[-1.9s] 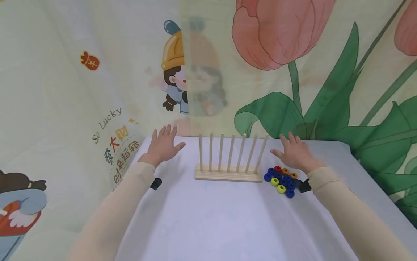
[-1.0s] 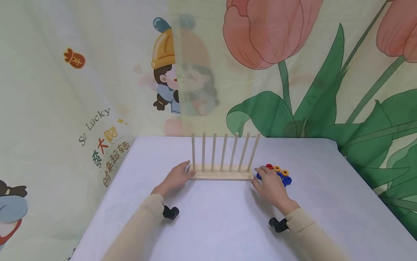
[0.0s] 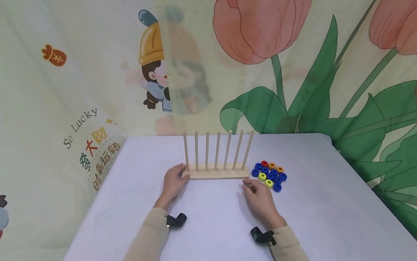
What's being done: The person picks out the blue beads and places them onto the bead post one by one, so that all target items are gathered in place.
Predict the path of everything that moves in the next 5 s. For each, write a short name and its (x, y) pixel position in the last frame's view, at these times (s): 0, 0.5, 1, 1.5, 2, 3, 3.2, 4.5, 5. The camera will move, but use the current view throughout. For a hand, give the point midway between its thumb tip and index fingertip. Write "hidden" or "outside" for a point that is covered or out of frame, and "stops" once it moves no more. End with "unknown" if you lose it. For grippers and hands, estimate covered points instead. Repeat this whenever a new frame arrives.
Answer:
blue bead: (277, 187) (277, 187) (277, 187) (280, 187) (283, 182) (262, 176) (258, 173) (211, 141) (195, 130)
right hand: (242, 184) (262, 180) (279, 183) (280, 188) (283, 183) (259, 175) (255, 173) (208, 141) (192, 130)

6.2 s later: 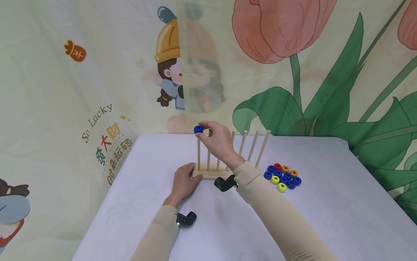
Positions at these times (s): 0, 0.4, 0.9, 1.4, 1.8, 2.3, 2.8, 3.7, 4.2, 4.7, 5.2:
blue bead: (199, 130) (199, 133) (199, 169) stops
right hand: (196, 129) (197, 133) (199, 132) (221, 141) (240, 159) (263, 170) (281, 174) (300, 182) (300, 183) stops

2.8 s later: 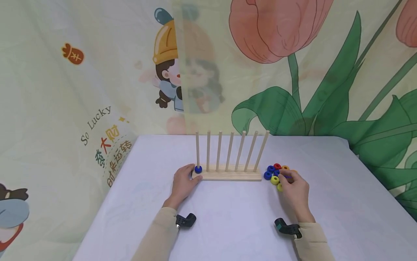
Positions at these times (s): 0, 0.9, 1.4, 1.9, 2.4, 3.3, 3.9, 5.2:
blue bead: (297, 181) (297, 181) (297, 181) (297, 180) (295, 180) (297, 180) (298, 177) (252, 171)
right hand: (281, 174) (300, 182) (300, 182) (299, 182) (297, 182) (297, 180) (298, 177) (249, 172)

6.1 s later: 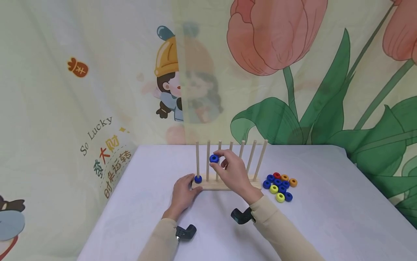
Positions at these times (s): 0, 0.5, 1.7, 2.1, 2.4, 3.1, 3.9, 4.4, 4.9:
blue bead: (214, 159) (204, 145) (197, 142) (198, 175) stops
right hand: (211, 160) (201, 146) (194, 142) (197, 141) (205, 146) (224, 187) (262, 186) (274, 185) (293, 190)

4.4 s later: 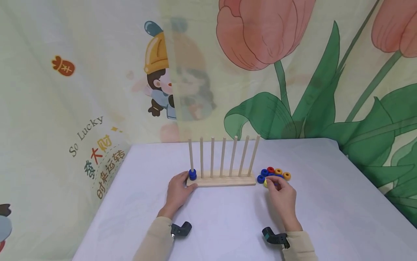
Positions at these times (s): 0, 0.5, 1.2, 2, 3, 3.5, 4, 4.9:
blue bead: (281, 190) (281, 190) (282, 189) (284, 186) (252, 186) (248, 187) (232, 182) (203, 157)
right hand: (268, 180) (287, 184) (281, 189) (285, 187) (251, 187) (245, 188) (230, 182) (200, 157)

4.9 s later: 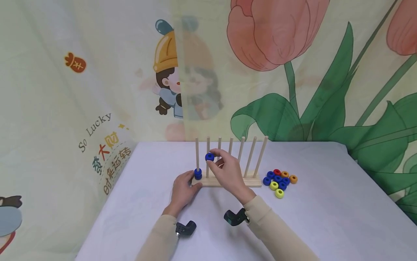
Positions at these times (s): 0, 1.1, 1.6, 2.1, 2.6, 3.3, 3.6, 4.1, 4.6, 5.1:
blue bead: (209, 157) (198, 137) (197, 136) (198, 138) (198, 168) stops
right hand: (207, 157) (196, 136) (194, 135) (194, 138) (195, 138) (208, 176) (221, 187) (243, 185) (268, 178) (287, 181)

